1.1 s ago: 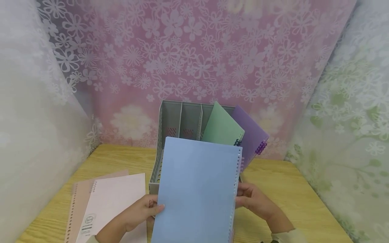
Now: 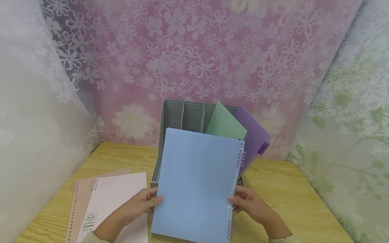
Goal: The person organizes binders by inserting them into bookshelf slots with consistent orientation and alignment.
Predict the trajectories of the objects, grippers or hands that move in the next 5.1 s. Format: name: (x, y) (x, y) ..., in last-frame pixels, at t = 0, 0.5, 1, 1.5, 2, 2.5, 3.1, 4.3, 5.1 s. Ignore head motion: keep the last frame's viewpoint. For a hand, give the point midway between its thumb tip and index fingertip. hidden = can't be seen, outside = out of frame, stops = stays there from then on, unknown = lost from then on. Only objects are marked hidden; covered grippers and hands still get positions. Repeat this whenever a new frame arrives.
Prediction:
blue binder notebook: (198, 184) (203, 176) (215, 159) (226, 148) (232, 143) (221, 139) (213, 135) (200, 131) (198, 134)
left hand: (169, 192) (159, 175) (157, 170) stops
right hand: (230, 194) (232, 189) (234, 182) (240, 173) (242, 169) (232, 165) (224, 167) (206, 150) (205, 154)

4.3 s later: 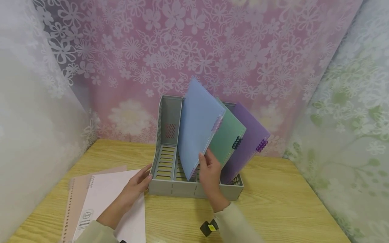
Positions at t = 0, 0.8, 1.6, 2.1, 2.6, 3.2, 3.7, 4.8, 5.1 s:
blue binder notebook: (199, 128) (197, 132) (196, 134) stops
right hand: (205, 148) (204, 152) (202, 155) (202, 156) (203, 156) (208, 158) (210, 163) (191, 187) (177, 195)

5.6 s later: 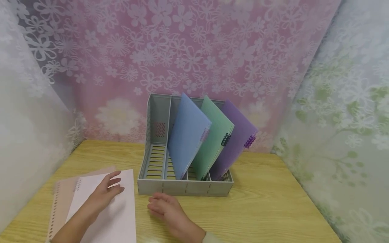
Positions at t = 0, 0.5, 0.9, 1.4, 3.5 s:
left hand: (127, 178) (112, 178) (100, 180) (96, 181) (78, 186)
right hand: (157, 198) (154, 200) (151, 198) (149, 197) (148, 193)

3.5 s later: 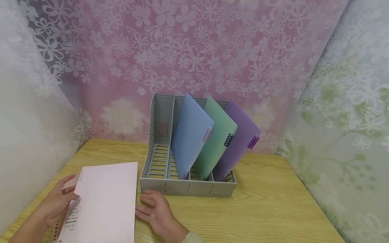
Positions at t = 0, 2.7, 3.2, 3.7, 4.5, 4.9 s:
pale pink binder notebook with label: (102, 205) (129, 190) (134, 190) (143, 191) (157, 192) (165, 193)
left hand: (82, 184) (110, 185) (116, 186) (125, 186) (141, 188) (147, 186)
right hand: (150, 192) (163, 186) (168, 189) (176, 193) (191, 198) (197, 200)

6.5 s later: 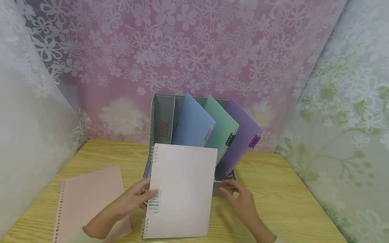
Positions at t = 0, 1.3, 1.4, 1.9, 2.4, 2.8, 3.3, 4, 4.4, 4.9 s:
pale pink binder notebook with label: (181, 191) (172, 184) (171, 182) (157, 168) (148, 158) (141, 150) (133, 139) (129, 130) (136, 126) (140, 125)
left hand: (164, 183) (155, 180) (154, 179) (142, 172) (134, 167) (129, 161) (126, 155) (127, 149) (133, 144) (139, 142)
right hand: (226, 186) (234, 175) stops

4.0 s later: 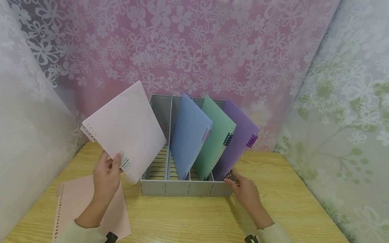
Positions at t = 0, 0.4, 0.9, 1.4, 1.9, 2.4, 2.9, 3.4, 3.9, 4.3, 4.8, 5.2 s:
pale pink binder notebook with label: (126, 132) (133, 127) (137, 126) (143, 126) (149, 127) (153, 130) (158, 134) (160, 136) (163, 137) (166, 136) stops
left hand: (124, 150) (130, 145) (136, 143) (145, 142) (149, 145) (153, 148) (155, 150) (158, 148) (163, 149) (167, 146) (170, 146) (170, 148)

